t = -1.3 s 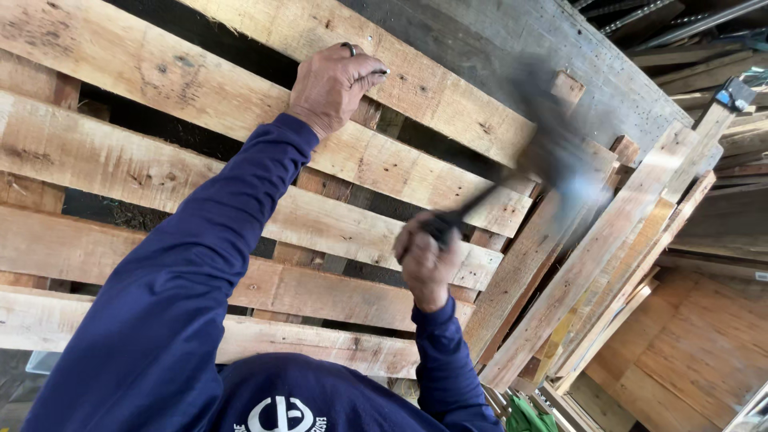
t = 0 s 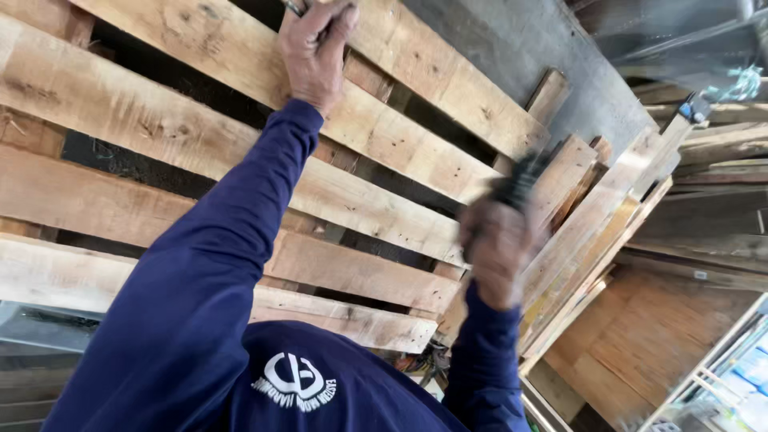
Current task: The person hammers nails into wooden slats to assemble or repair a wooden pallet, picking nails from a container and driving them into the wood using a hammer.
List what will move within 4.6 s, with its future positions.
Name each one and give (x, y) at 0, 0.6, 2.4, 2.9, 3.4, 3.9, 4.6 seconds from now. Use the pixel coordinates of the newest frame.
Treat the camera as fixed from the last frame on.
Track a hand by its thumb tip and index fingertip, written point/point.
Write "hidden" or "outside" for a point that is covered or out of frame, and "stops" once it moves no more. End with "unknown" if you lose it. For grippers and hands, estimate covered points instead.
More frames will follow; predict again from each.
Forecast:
claw hammer with black handle: (516, 190) (466, 180) (533, 242) (427, 156) (418, 209) (417, 230) (497, 260)
dark metal nail: hidden hidden hidden hidden hidden (361, 156) (345, 144)
left hand: (349, 33)/(349, 30) (357, 88)/(347, 76) (266, 22)/(272, 25) (267, 11)/(270, 27) (308, 94)/(317, 94) (349, 148)/(345, 146) (354, 143)/(359, 129)
right hand: (497, 229)/(492, 214) (410, 238)/(410, 231) (537, 300)/(532, 271) (403, 243)/(399, 242) (394, 272)/(390, 266) (390, 278)/(388, 274) (452, 325)/(438, 308)

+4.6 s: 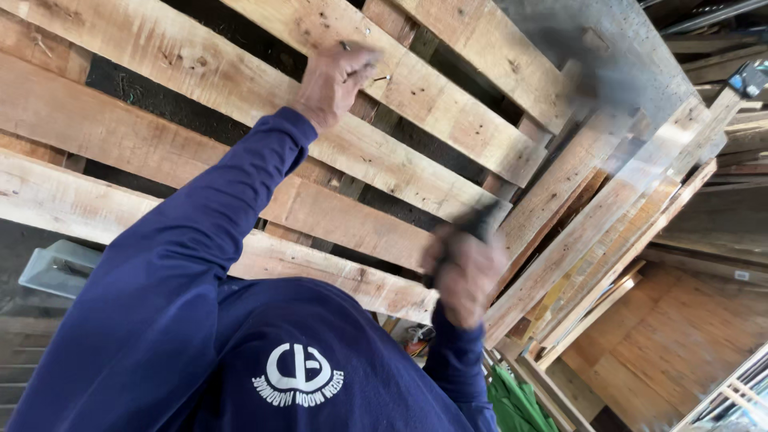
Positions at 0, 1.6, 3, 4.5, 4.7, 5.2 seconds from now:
claw hammer with black handle: (522, 178) (564, 213) (307, 273) (184, 291) stops
left hand: (373, 71)/(379, 55) (300, 37)/outside outside (114, 306)/(106, 301) (85, 309)/(80, 302) (79, 284)/(94, 273)
right hand: (470, 247)/(455, 233) (593, 227)/(552, 195) (318, 336)/(328, 320) (106, 289)/(102, 283) (105, 291)/(108, 286) (79, 294)/(76, 287)

